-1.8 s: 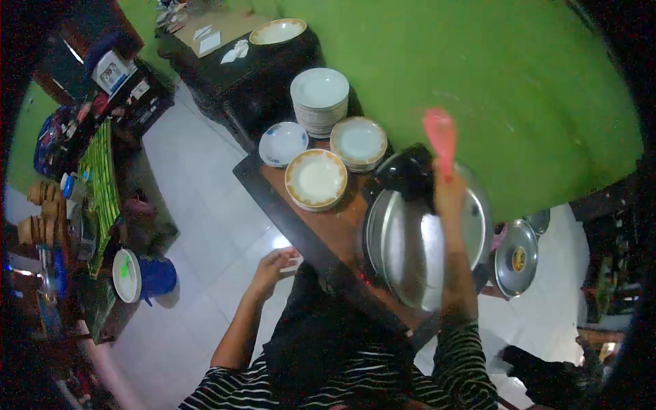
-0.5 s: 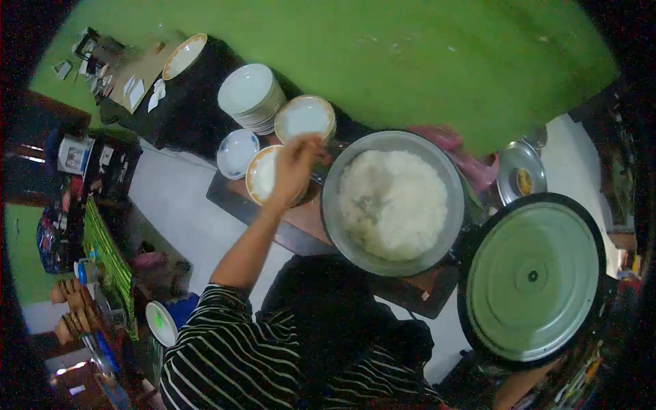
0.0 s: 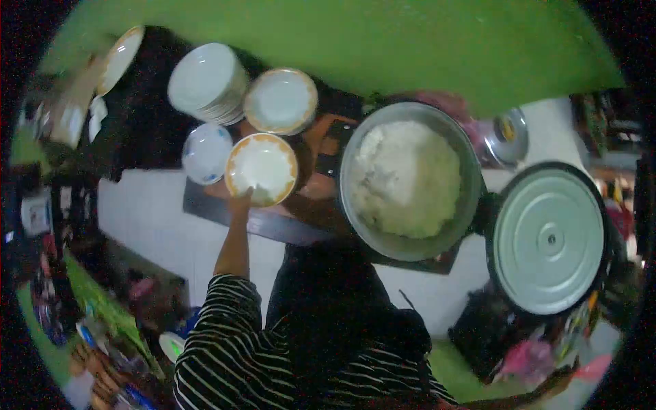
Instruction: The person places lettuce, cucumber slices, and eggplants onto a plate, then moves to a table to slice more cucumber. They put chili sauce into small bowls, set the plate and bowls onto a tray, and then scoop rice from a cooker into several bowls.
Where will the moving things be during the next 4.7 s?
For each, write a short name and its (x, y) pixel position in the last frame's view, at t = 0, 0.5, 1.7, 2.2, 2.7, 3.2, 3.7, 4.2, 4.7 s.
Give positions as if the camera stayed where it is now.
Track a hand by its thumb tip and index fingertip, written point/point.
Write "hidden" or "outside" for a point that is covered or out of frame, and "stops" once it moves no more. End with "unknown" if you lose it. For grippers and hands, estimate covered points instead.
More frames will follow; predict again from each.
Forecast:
pink plastic rice paddle: (591, 369) (450, 192) hidden (362, 204) (383, 178) (436, 212) (398, 221) (411, 222) (384, 188)
white bowl with orange patterned rim: (261, 169) (260, 172) (241, 204) (235, 205) (317, 185) (290, 192) (249, 206) (272, 203) (331, 191)
left hand: (252, 188)/(242, 185) (240, 184)/(232, 183) (221, 225)/(217, 223) (205, 226)/(203, 220) (266, 196)/(274, 192) (246, 209)/(254, 207) (215, 232)/(223, 229) (234, 222)/(242, 217) (287, 205)/(292, 199)
right hand: (552, 315)/(554, 307) (457, 217)/(462, 206) (393, 217)/(395, 212) (381, 219)/(382, 215) (404, 218)/(406, 200) (440, 229)/(445, 219) (408, 227)/(409, 222) (422, 232)/(416, 221) (395, 241)/(401, 210)

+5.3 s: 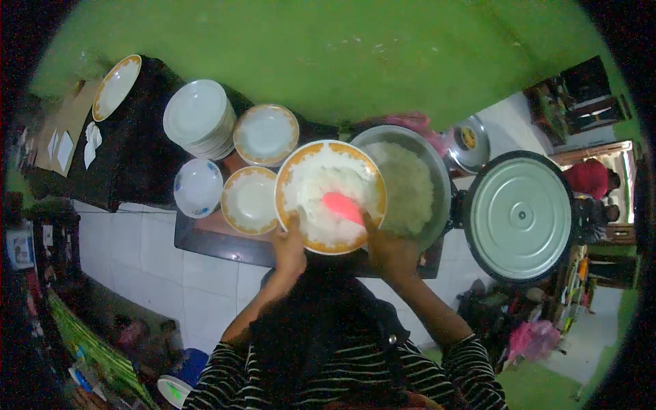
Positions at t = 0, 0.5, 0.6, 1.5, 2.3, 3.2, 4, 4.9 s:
pink plastic rice paddle: (345, 208) (346, 195) (350, 191) (377, 227) (324, 205) (389, 182) (377, 222) (319, 229)
white bowl with orange patterned rim: (331, 197) (333, 195) (330, 196) (281, 217) (312, 205) (297, 203) (275, 212) (305, 209)
left hand: (296, 213)/(295, 208) (295, 213)/(293, 209) (292, 212)/(291, 209) (249, 238)/(252, 236) (280, 226)/(281, 221) (263, 225)/(266, 222) (244, 235)/(248, 232) (268, 226)/(271, 219)
right hand: (375, 245)/(369, 217) (373, 226)/(370, 198) (380, 218)/(376, 195) (395, 224)/(390, 219) (355, 235)/(345, 211) (400, 213)/(400, 201) (393, 223)/(391, 219) (352, 254)/(349, 235)

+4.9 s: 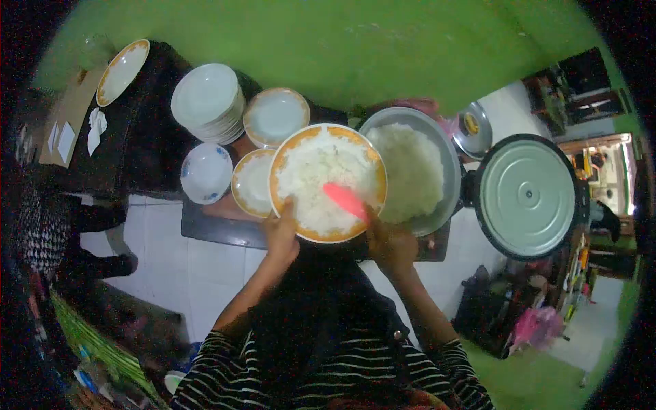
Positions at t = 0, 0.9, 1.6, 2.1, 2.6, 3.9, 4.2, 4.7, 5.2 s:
pink plastic rice paddle: (346, 201) (353, 217) (360, 243) (364, 242) (472, 226) (412, 188) (397, 204) (432, 239) (438, 274)
white bowl with orange patterned rim: (328, 183) (345, 246) (361, 267) (367, 266) (359, 257) (324, 203) (365, 200) (413, 233) (460, 266)
left hand: (291, 201)/(292, 195) (293, 249)/(292, 239) (309, 270)/(308, 257) (314, 268)/(312, 257) (312, 262)/(308, 251) (279, 228)/(278, 224) (318, 216)/(316, 212) (363, 237)/(360, 230) (409, 260)/(404, 255)
right hand: (380, 224)/(377, 205) (374, 250)/(371, 241) (383, 268)/(384, 258) (385, 266)/(388, 255) (458, 258)/(457, 250) (428, 194)/(429, 186) (420, 225)/(423, 212) (440, 259)/(447, 246) (448, 291)/(455, 283)

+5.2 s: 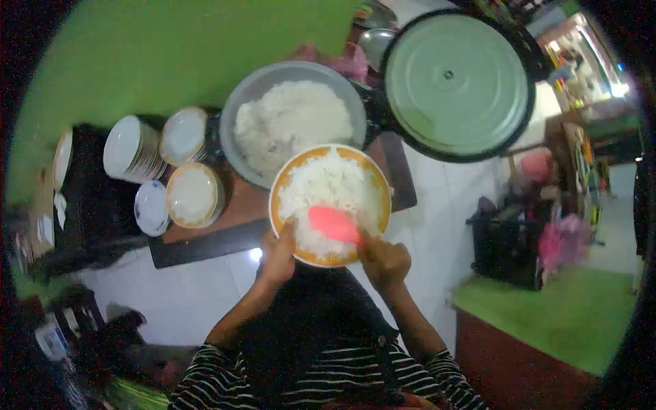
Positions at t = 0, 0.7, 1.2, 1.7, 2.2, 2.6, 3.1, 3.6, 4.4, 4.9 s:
pink plastic rice paddle: (337, 225) (418, 260) (403, 270) (362, 196) (311, 143) (320, 155) (295, 159) (278, 122) (324, 146) (302, 178)
white bowl with orange patterned rim: (330, 205) (375, 204) (375, 191) (359, 196) stops
white bowl with orange patterned rim: (192, 194) (192, 194) (192, 194) (192, 194) (194, 197) (196, 199) (177, 206) (182, 172) (198, 177) (200, 187)
left hand: (291, 221)/(296, 216) (343, 218)/(343, 214) (351, 203)/(349, 201) (302, 240)/(306, 239) (191, 219)/(179, 223) (185, 215)/(181, 218) (163, 224)/(160, 222) (147, 193)/(151, 191) (163, 201)/(173, 197) (168, 215)/(178, 210)
right hand: (366, 243)/(366, 230) (413, 274)/(414, 271) (398, 284)/(398, 281) (373, 217)/(376, 210) (317, 144)/(318, 142) (326, 156)/(316, 153) (295, 159)/(299, 159) (277, 130)/(282, 126) (332, 156)/(330, 145) (313, 185)/(308, 184)

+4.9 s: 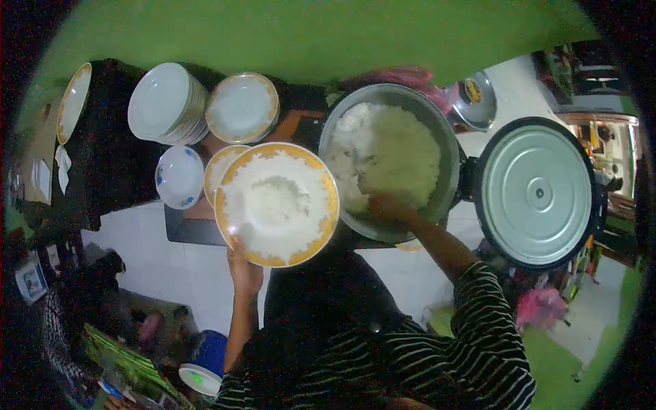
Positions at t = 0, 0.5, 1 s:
pink plastic rice paddle: (364, 199) (395, 196) (321, 206)
white bowl with orange patterned rim: (277, 205) (273, 197) (294, 194)
left hand: (235, 236)/(242, 224) (239, 225)/(241, 211) (263, 227)/(262, 207)
right hand: (374, 211)/(368, 207) (403, 204)/(403, 196) (349, 248)/(348, 218)

